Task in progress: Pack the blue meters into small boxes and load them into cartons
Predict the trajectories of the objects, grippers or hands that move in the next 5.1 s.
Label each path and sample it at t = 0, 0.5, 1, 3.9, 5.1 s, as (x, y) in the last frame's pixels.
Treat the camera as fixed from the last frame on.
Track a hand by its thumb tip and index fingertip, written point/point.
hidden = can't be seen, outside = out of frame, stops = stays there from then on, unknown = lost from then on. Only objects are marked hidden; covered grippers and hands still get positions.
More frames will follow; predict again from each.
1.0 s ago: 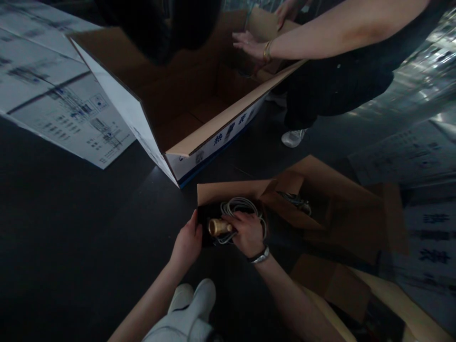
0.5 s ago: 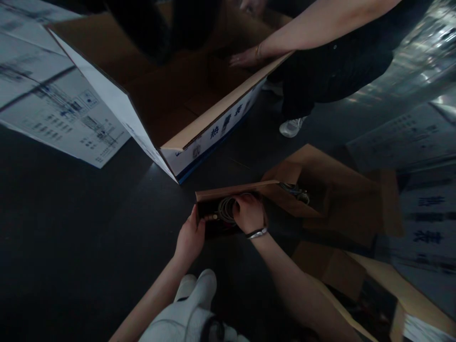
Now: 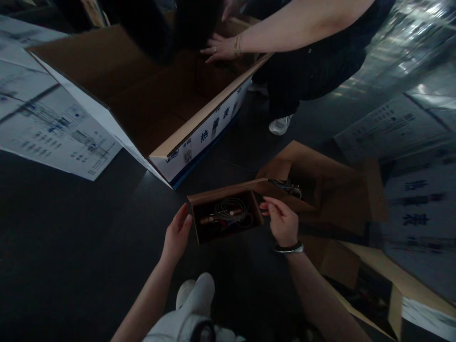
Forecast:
small brown cardboard box: (227, 213) (229, 221) (227, 216) (183, 86) hidden
small brown cardboard box: (292, 184) (292, 184) (292, 184) (283, 196) (249, 219)
blue meter with brass fitting and cable: (288, 188) (288, 188) (288, 188) (285, 199) (332, 217)
left hand: (191, 215)/(187, 204) (193, 223)/(199, 224) (202, 241)/(204, 232) (239, 226)/(235, 215) (224, 221)/(220, 207)
right hand: (269, 201)/(262, 195) (253, 204)/(252, 209) (259, 220)/(251, 216) (267, 208)/(265, 210) (341, 216)/(306, 221)

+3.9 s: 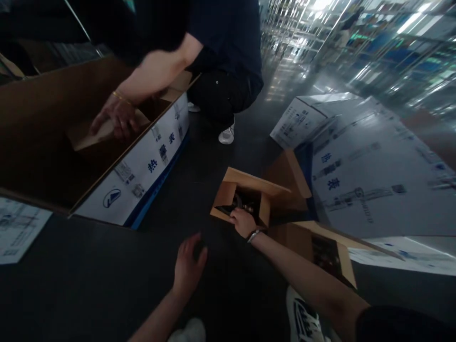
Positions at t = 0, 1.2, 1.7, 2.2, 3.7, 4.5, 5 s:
small brown cardboard box: (244, 200) (216, 240) (215, 240) (217, 235) (221, 234) (221, 235) (206, 176)
blue meter with brass fitting and cable: (244, 204) (262, 217) (258, 224) (221, 252) (221, 240) hidden hidden
left hand: (205, 250)/(201, 239) (189, 251)/(183, 237) (189, 252)/(185, 239) (191, 259)/(187, 238) (198, 234)/(191, 220) (201, 269)/(202, 255) (194, 221)/(192, 204)
right hand: (230, 219)/(230, 221) (262, 215)/(244, 228) (259, 223)/(245, 234) (220, 247)/(227, 248) (240, 231)/(239, 212) (243, 253)/(230, 244) (229, 185)/(224, 176)

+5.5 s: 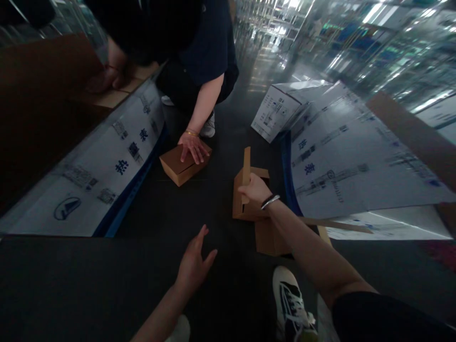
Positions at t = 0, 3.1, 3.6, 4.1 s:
small brown cardboard box: (251, 193) hidden hidden (186, 230)

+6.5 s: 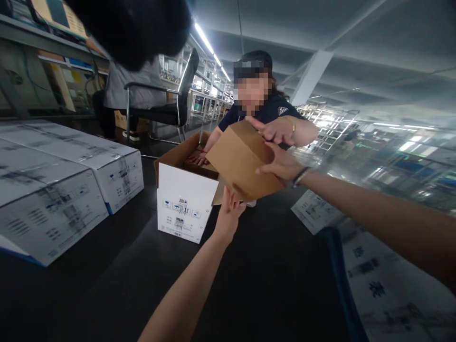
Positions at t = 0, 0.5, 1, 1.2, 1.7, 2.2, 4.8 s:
small brown cardboard box: (244, 161) (233, 174) hidden hidden hidden hidden hidden
small brown cardboard box: hidden outside outside outside outside (330, 326) hidden
blue meter with brass fitting and cable: hidden outside hidden hidden hidden (317, 339) hidden
left hand: (247, 206)/(229, 186) (253, 286)/(251, 270) outside outside/(294, 334) (281, 341)/outside (285, 327)/(281, 328) unknown
right hand: (262, 176)/(265, 147) (260, 172)/(262, 182) outside outside/(304, 324) unknown

